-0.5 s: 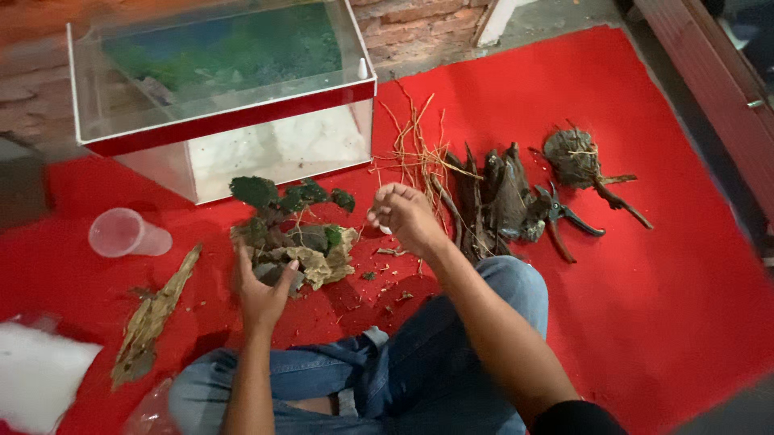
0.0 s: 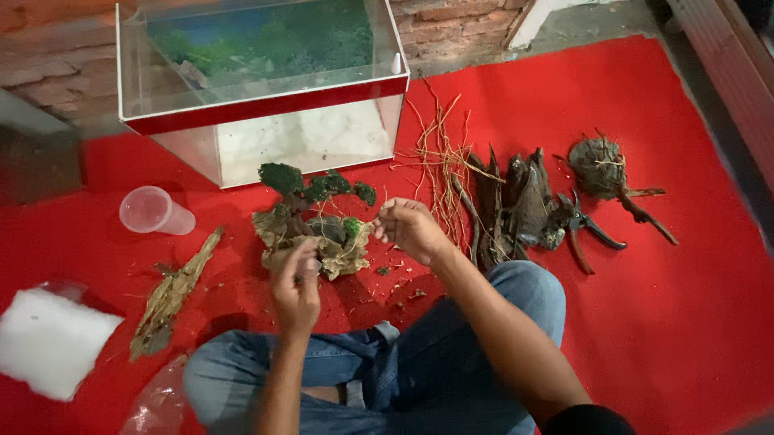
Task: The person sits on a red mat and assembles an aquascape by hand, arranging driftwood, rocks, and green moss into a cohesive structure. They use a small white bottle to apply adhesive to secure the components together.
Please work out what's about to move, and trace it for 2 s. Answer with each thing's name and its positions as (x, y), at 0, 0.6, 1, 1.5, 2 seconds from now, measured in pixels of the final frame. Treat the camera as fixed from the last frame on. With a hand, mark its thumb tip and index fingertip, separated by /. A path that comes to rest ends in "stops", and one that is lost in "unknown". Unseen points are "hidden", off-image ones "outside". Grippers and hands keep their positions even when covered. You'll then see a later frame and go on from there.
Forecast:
thin tan root twig: (370, 227) (366, 244) (367, 247) (378, 260) (348, 262)
left hand: (309, 264)/(311, 245) (349, 274)/(351, 274) (367, 276)/(369, 274) (358, 287)/(363, 291) (334, 272)/(336, 279)
right hand: (385, 218)/(383, 218) (378, 225)/(377, 227) (374, 220)/(377, 233) (399, 203)/(404, 195) (358, 267)/(361, 268)

